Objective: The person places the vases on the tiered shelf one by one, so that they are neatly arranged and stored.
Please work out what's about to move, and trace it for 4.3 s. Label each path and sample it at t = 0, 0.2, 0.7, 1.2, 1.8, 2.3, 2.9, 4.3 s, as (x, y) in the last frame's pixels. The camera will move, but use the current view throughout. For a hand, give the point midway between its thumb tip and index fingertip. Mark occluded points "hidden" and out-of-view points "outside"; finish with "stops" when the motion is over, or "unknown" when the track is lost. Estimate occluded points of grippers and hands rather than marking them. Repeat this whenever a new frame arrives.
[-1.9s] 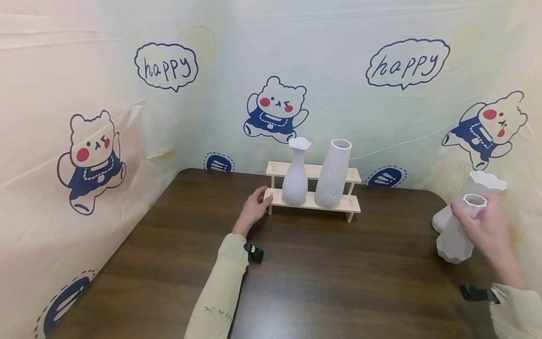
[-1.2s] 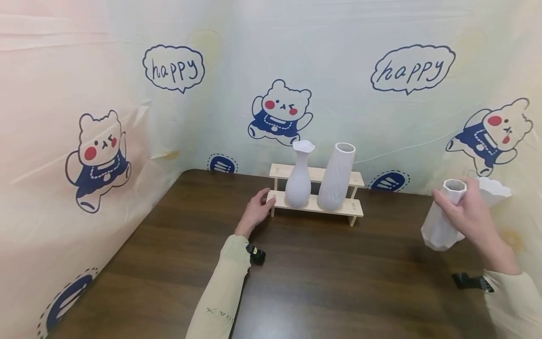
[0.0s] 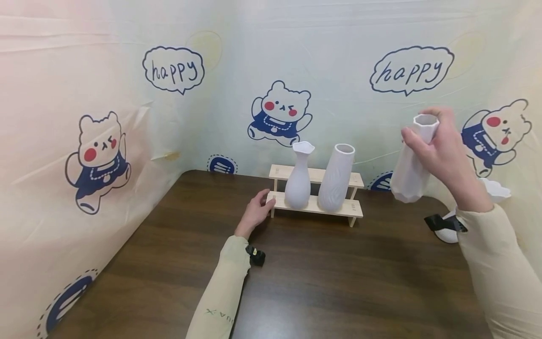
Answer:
white faceted vase: (414, 161) (409, 146) (395, 126) (372, 115) (349, 106) (329, 109) (314, 121) (305, 136)
right hand: (407, 121) (400, 106) (383, 84) (352, 76) (332, 75) (314, 79) (298, 90) (291, 110)

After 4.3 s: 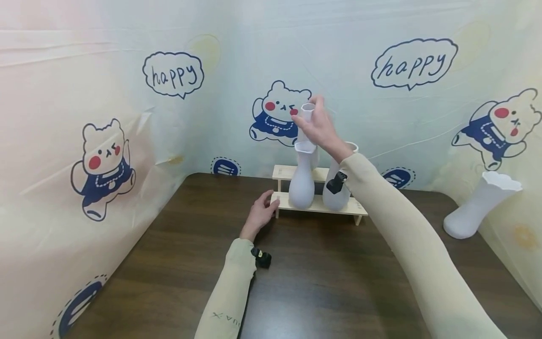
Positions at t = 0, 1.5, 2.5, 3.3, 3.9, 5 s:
right hand: (292, 109) (291, 115) (298, 104) (303, 107) (318, 117) (355, 147)

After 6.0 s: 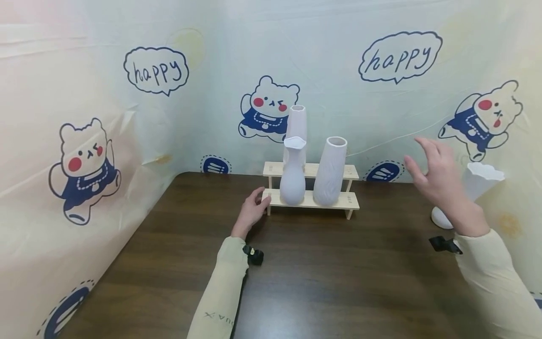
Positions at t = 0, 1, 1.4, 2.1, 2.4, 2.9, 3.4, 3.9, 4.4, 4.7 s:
white vase with wide scalloped rim: (469, 191) (469, 191) (469, 191) (469, 191) (469, 191) (462, 196) stops
right hand: (403, 148) (458, 164) (472, 171) (485, 178) (476, 180) (476, 180) (474, 173) stops

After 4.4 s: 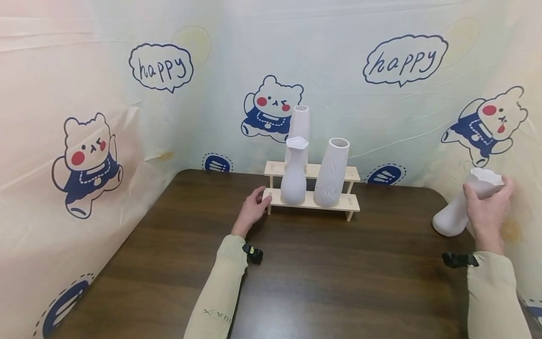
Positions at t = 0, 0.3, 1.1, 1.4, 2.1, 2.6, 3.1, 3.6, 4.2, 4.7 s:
white vase with wide scalloped rim: (462, 203) (461, 203) (437, 188) (432, 182) (416, 166) (401, 158) (391, 149) (378, 144) (360, 140) (352, 136)
right hand: (478, 179) (476, 178) (446, 162) (441, 155) (424, 138) (406, 131) (393, 120) (377, 116) (360, 113) (351, 110)

